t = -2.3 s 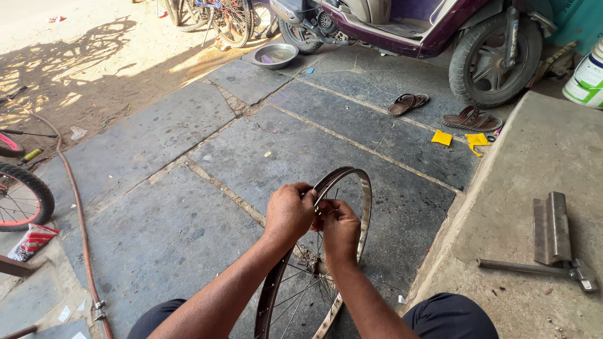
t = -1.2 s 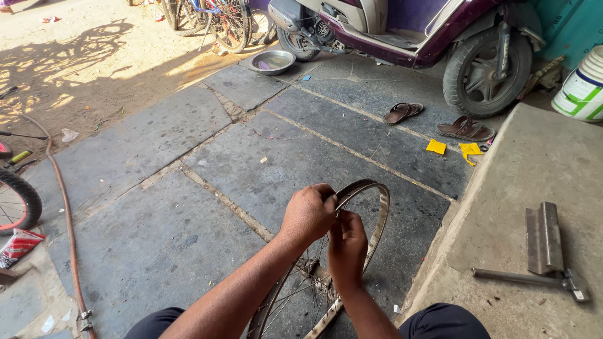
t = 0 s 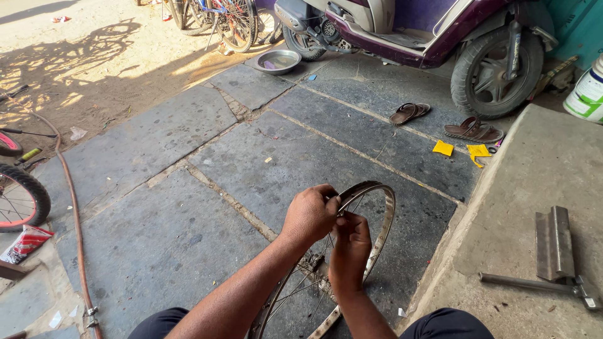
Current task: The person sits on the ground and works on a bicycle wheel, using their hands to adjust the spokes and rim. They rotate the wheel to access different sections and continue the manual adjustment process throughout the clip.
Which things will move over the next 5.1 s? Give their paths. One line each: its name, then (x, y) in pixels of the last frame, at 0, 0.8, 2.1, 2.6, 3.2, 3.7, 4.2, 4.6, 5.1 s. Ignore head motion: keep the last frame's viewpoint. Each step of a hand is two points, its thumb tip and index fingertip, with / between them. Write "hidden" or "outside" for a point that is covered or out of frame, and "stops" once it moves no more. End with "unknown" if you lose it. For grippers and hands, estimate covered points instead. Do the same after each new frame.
bicycle wheel with bare metal rim: (320, 271) (328, 268) (356, 272) (319, 280) (322, 276) (318, 275) (323, 276) stops
small metal spoke key: (340, 215) (330, 234) hidden hidden (336, 233) (333, 228) (333, 231) (334, 238) (331, 239)
left hand: (335, 199)/(333, 201) (332, 211)/(321, 220) (326, 231)/(334, 220) (330, 224)/(335, 220) (331, 216)/(333, 212) (329, 214)/(329, 209) (328, 214)/(332, 209) (327, 220)/(331, 207) (327, 224)/(328, 212)
right hand: (339, 219)/(338, 216) (338, 233)/(322, 236) (341, 232)/(349, 230) (343, 223)/(344, 227) (333, 241)/(336, 230) (332, 235)/(333, 225) (336, 235)/(328, 228) (344, 227)/(335, 229) (323, 243)/(332, 225)

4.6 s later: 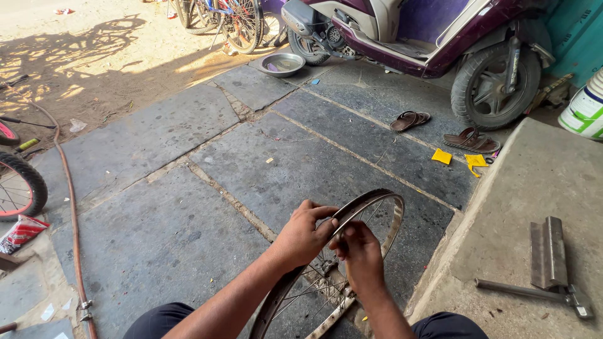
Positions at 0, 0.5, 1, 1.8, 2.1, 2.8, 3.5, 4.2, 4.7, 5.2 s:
left hand: (335, 218)/(338, 206) (335, 222)/(335, 211) (334, 221)/(333, 210) (332, 217)/(335, 205) (337, 216)/(337, 201) (334, 219)/(330, 208) (334, 219)/(332, 203) (334, 218)/(329, 205) (338, 221)/(341, 217) (341, 223)/(345, 218)
right hand: (349, 226)/(340, 228) (331, 240)/(339, 224) (333, 237)/(341, 224) (347, 220)/(343, 221) (351, 224)/(345, 222) (336, 237)/(340, 227) (347, 221)/(343, 221) (343, 232)/(341, 222) (348, 231)/(340, 224) (349, 233)/(338, 225)

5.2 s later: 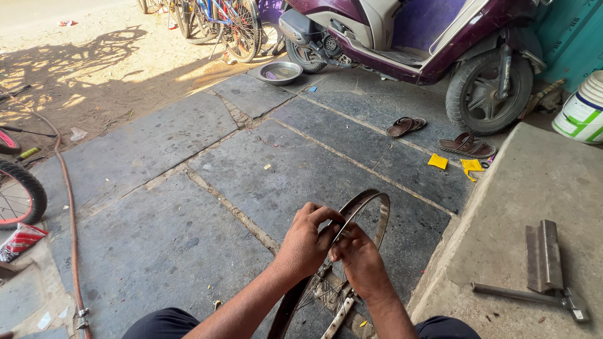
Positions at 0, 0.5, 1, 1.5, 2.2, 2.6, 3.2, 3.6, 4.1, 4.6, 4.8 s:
bicycle wheel with bare metal rim: (327, 277) (326, 281) (325, 284) (323, 285) (333, 283) (319, 279) (312, 277) (313, 273) (311, 276) (323, 280) (324, 277)
small metal spoke key: (339, 237) (340, 249) (336, 253) (335, 254) (358, 239) (383, 239) (343, 225) (316, 224) (313, 225) (328, 225) (319, 233)
left hand: (337, 227)/(342, 222) (333, 250)/(333, 234) (340, 234)/(322, 236) (310, 208)/(300, 222) (333, 252)/(334, 231) (331, 212)/(325, 210) (319, 211)/(322, 209) (313, 211)/(318, 207) (313, 210)/(318, 206) (324, 214)/(328, 212) (319, 212)/(323, 207)
right hand: (346, 237)/(335, 229) (337, 250)/(334, 245) (333, 254)/(329, 249) (331, 255)/(328, 252) (361, 240)/(355, 241) (387, 241)/(377, 236) (344, 224)/(336, 223) (316, 231)/(318, 214) (307, 228)/(312, 227) (333, 228)/(325, 232) (319, 227)/(313, 231)

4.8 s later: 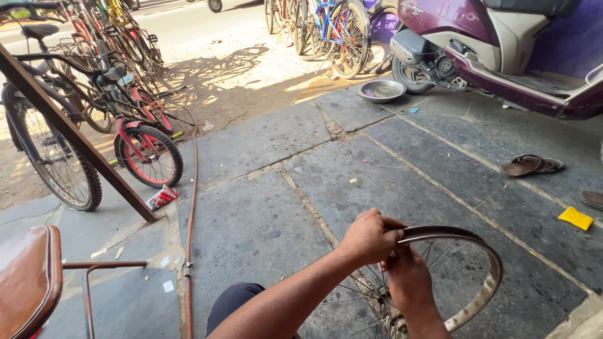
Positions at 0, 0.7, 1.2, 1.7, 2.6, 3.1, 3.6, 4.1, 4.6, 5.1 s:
bicycle wheel with bare metal rim: (394, 299) (376, 292) (381, 288) (377, 285) (376, 284) (376, 285) stops
small metal spoke key: (393, 252) (389, 247) (398, 250) (397, 243) (397, 241) (399, 244) stops
left hand: (400, 230)/(405, 226) (388, 232)/(392, 224) (395, 237)/(400, 227) (393, 230)/(396, 223) (392, 228)/(394, 221) (392, 231)/(393, 221) (394, 233)/(395, 222) (394, 230)/(398, 220) (394, 231)/(398, 220) (392, 235)/(400, 224)
right hand: (394, 246)/(386, 248) (398, 247)/(393, 240) (401, 246)/(399, 241) (399, 245)/(391, 237) (401, 243)/(395, 237) (403, 238)/(395, 234) (406, 237)/(400, 232) (402, 234)/(398, 231) (404, 238)/(398, 235) (408, 239)/(401, 236)

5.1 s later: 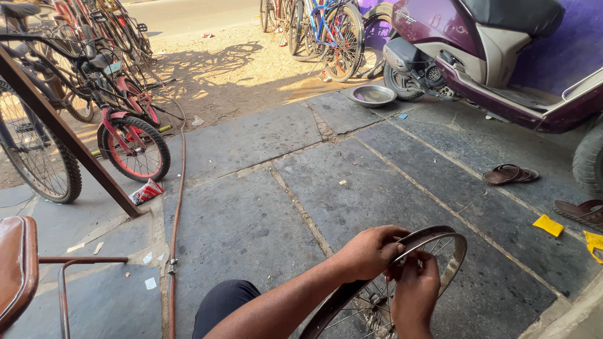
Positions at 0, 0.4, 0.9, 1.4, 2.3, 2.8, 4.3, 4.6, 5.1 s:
bicycle wheel with bare metal rim: (380, 301) (381, 303) (384, 302) (387, 302) (392, 307) (405, 301) (393, 300) (394, 298) (394, 304)
small metal spoke key: (402, 261) (404, 261) (401, 276) (405, 278) (414, 282) (423, 276) hidden hidden hidden
left hand: (399, 247)/(407, 237) (402, 252)/(409, 238) (398, 268)/(401, 251) (405, 267)/(401, 254) (388, 244)/(381, 252) (416, 282)/(425, 252) (407, 257)/(408, 246) (411, 261)/(411, 248) (416, 263)/(415, 253)
right hand: (413, 253)/(406, 249) (412, 252)/(403, 252) (396, 277)/(389, 276) (394, 279)/(389, 275) (410, 280)/(407, 278) (419, 272)/(420, 269) (401, 261)/(410, 260) (396, 258)/(421, 252) (423, 264)/(414, 257)

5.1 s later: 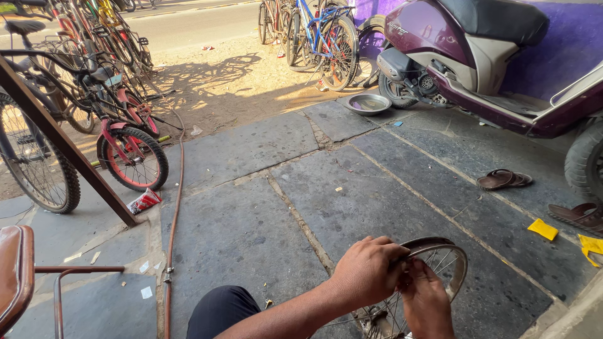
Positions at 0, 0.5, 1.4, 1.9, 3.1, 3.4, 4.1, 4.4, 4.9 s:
bicycle wheel with bare metal rim: (386, 309) (379, 308) (382, 307) (383, 306) (384, 305) (388, 300) (409, 285) (412, 286) (402, 293)
left hand: (406, 267)/(406, 258) (405, 256)/(409, 241) (408, 258)/(410, 247) (407, 259)/(409, 248) (404, 260)/(410, 245) (405, 259)/(407, 248) (405, 258)/(408, 251) (411, 260)/(410, 247) (387, 256)/(386, 229)

